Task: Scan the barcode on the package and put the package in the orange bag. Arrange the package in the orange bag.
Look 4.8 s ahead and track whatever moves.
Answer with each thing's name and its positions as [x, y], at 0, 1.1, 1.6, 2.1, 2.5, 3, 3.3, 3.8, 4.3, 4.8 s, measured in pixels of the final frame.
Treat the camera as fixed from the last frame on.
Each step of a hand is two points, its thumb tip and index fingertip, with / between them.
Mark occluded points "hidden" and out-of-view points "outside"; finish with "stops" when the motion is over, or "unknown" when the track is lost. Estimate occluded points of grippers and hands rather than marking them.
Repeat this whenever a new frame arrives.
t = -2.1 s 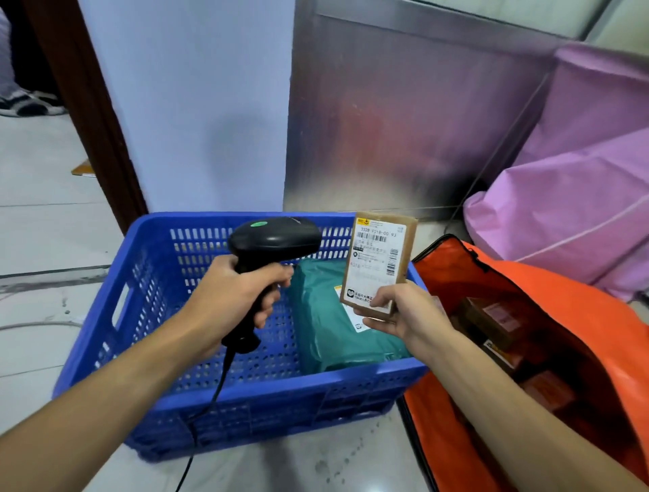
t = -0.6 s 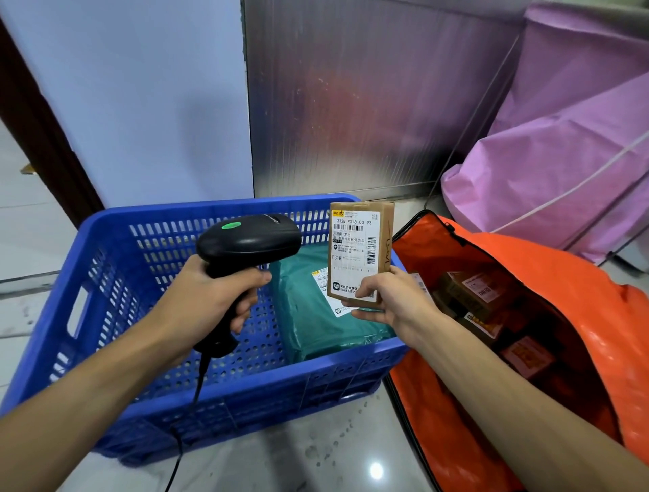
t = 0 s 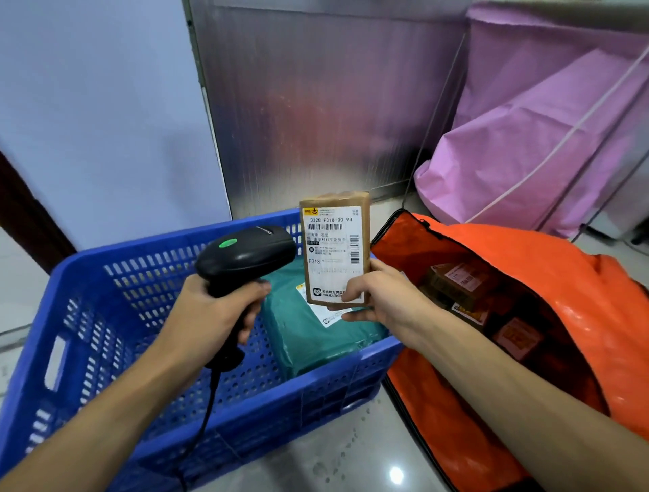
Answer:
black handheld barcode scanner: [237, 276] [268, 288] [232, 268] [248, 287] [277, 299] [323, 281] [330, 297] stops
brown cardboard box with long white label: [336, 250] [412, 279] [411, 287] stops
large orange zippered bag: [512, 335] [512, 335] [512, 335] [512, 335] [512, 335] [512, 335] [512, 335] [512, 335] [512, 335] [547, 365]
left hand: [269, 282]/[254, 305] [301, 297]/[287, 311] [266, 274]/[263, 290] [272, 299]/[265, 317] [287, 297]/[281, 296] [328, 271]/[328, 288] [326, 296]/[327, 303] [322, 287]/[315, 298] [430, 273]/[425, 288] [522, 259]/[513, 281]
right hand: [344, 299]/[337, 269] [424, 272]/[425, 282] [406, 253]/[413, 266] [410, 289]/[407, 297] [385, 298]/[384, 309] [378, 311]/[383, 318] [388, 317]/[391, 327] [402, 314]/[407, 325] [463, 300]/[459, 312] [607, 345]/[646, 372]

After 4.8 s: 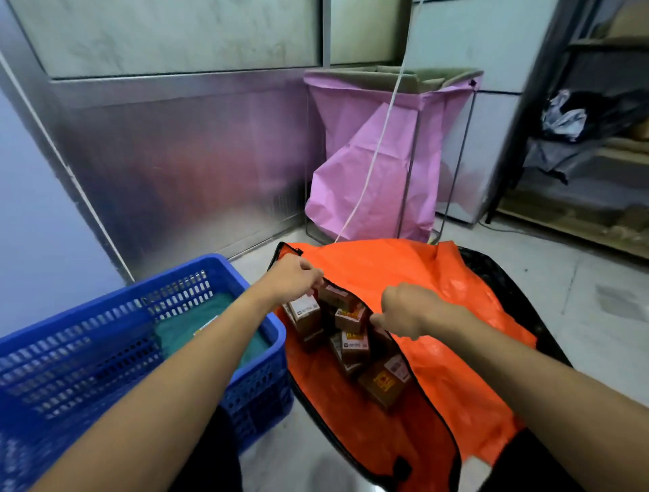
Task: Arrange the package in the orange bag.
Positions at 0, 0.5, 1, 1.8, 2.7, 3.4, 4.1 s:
brown cardboard box with long white label: [303, 312] [303, 312] [303, 312] [307, 372] [334, 383] [346, 364] [425, 464]
large orange zippered bag: [401, 340] [399, 349] [431, 334] [415, 350] [426, 349] stops
left hand: [319, 271]/[318, 288] [335, 297]/[337, 264] [332, 257]/[329, 257] [332, 237]/[326, 239] [357, 245]/[354, 241] [358, 246]/[354, 242] [360, 250]/[357, 246]
right hand: [370, 317]/[394, 327] [428, 353]/[444, 345] [558, 275]/[591, 289] [309, 411]/[294, 395] [339, 383]/[348, 359] [358, 365]/[349, 379] [416, 466]/[439, 450]

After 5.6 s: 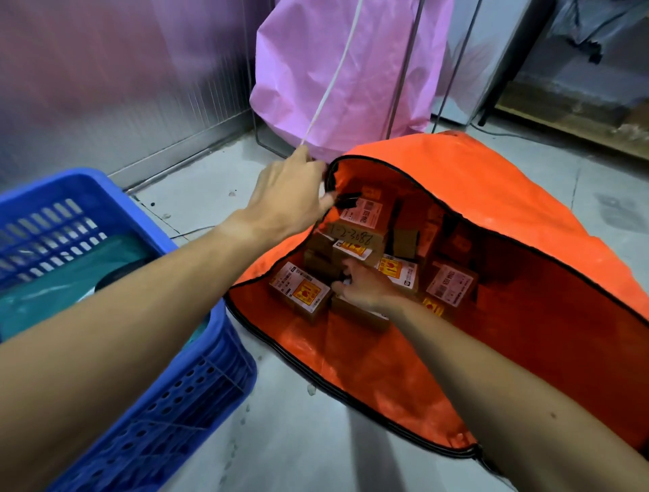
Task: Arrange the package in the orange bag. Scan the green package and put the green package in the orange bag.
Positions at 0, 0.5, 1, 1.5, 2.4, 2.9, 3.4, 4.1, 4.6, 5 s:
black handheld barcode scanner: [124, 276] [124, 276] [124, 276] [124, 276] [124, 276] [124, 276] [111, 307] outside outside outside
large orange zippered bag: [441, 289] [435, 283] [438, 289] [453, 294] [255, 267] stops
brown box with label and handwriting: [359, 222] [371, 212] [384, 200] [384, 200] hidden hidden hidden hidden hidden hidden
small brown box with yellow sticker: [352, 252] [368, 245] [383, 239] [383, 239] hidden hidden hidden hidden hidden hidden
left hand: [335, 187]/[317, 174] [307, 165]/[305, 162] [309, 160]/[306, 161] [329, 170]/[307, 148] outside [33, 349]/[30, 386] [75, 321]/[85, 339] outside outside outside
right hand: [332, 283]/[340, 263] [382, 236]/[380, 242] [370, 285]/[383, 272] [351, 286]/[365, 295] [155, 322]/[194, 312] [101, 331]/[121, 344] [139, 326]/[158, 317] [129, 374]/[172, 352] [124, 373]/[171, 346] [131, 368]/[173, 345]

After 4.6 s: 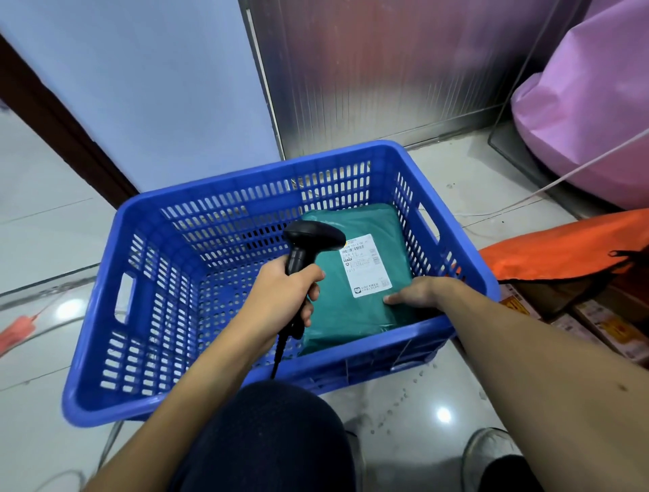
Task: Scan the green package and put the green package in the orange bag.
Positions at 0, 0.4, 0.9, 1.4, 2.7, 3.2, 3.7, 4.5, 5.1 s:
black handheld barcode scanner: [304, 252] [308, 245] [311, 248] [311, 252] [303, 277] [293, 276] [338, 308] [348, 332] [348, 332]
green plastic mailer package with white label: [357, 276] [357, 276] [357, 276] [357, 276] [354, 268] [348, 250] [373, 205] [451, 124] hidden
left hand: [320, 274]/[316, 277] [323, 267]/[322, 269] [327, 268]/[318, 272] [325, 272]/[316, 274] [316, 278]/[318, 286] [305, 274]/[309, 281] [343, 298]/[339, 309] [329, 122]/[368, 150] [555, 368]/[465, 275]
right hand: [379, 299]/[400, 295] [381, 298]/[400, 295] [381, 299]/[401, 298] [381, 297]/[401, 294] [376, 265]/[382, 286] [363, 244]/[385, 244] [375, 211]/[413, 150] [497, 139]/[462, 147] outside

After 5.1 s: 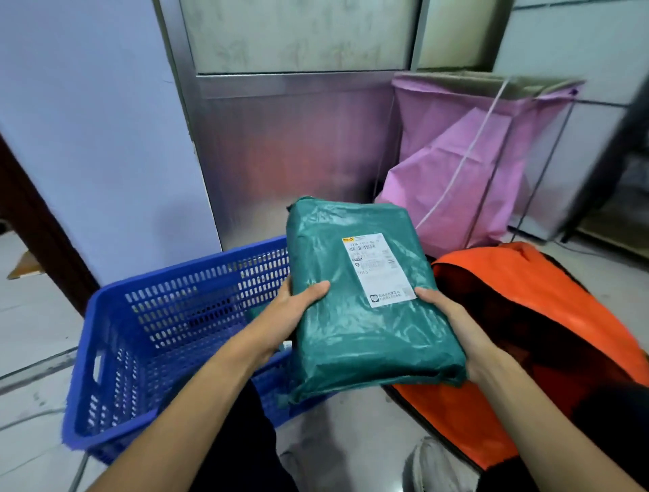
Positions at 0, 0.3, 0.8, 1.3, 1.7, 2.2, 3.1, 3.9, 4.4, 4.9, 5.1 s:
black handheld barcode scanner: [282, 349] [282, 349] [282, 349] [282, 349] [282, 349] [282, 349] [282, 349] [282, 349] [284, 362] [257, 312] [253, 310]
green plastic mailer package with white label: [370, 294] [401, 352] [493, 398] [515, 358] [515, 352] [517, 350] [522, 348] hidden hidden hidden hidden
left hand: [334, 285]/[320, 276] [365, 336]/[344, 319] [460, 388]/[437, 390] [471, 357]/[468, 363] [479, 348]/[466, 347] [491, 332]/[478, 329] [374, 245]/[375, 257] [258, 346]/[250, 362] [294, 359]/[283, 362] [263, 323]/[256, 327] [257, 324]/[257, 326]
right hand: [412, 294]/[396, 299] [433, 334]/[415, 341] [513, 389]/[498, 397] [547, 368]/[537, 375] [535, 369]/[522, 393] [546, 372]/[542, 381] [431, 305]/[424, 312] [303, 305]/[306, 314] [307, 325]/[319, 330] [315, 324]/[320, 329] [315, 326]/[319, 327]

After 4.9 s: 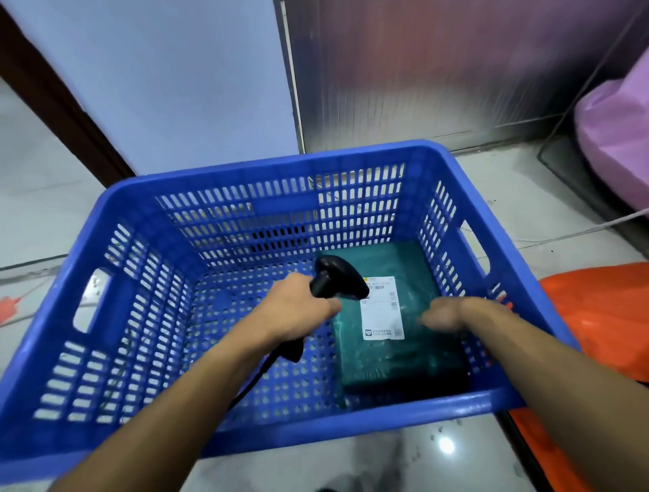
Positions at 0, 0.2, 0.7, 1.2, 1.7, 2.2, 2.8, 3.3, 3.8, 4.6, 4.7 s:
black handheld barcode scanner: [327, 289] [319, 283] [311, 269] [309, 269] [306, 264] [307, 264] [306, 266] [303, 293] [284, 327] [271, 373] [273, 372]
left hand: [334, 305]/[321, 311] [323, 306]/[322, 311] [316, 290]/[305, 297] [316, 285]/[304, 300] [313, 282]/[304, 296] [315, 284]/[304, 297] [313, 284]/[302, 295] [316, 302]/[310, 307] [290, 332]/[283, 341] [279, 360]/[265, 363] [284, 347]/[272, 351]
right hand: [423, 315]/[427, 321] [420, 317]/[426, 318] [405, 328]/[427, 323] [408, 338]/[429, 337] [409, 338]/[427, 336] [408, 339]/[426, 337] [407, 335]/[424, 333] [401, 330]/[419, 325] [404, 337]/[427, 332] [409, 335]/[427, 330] [410, 333]/[426, 330]

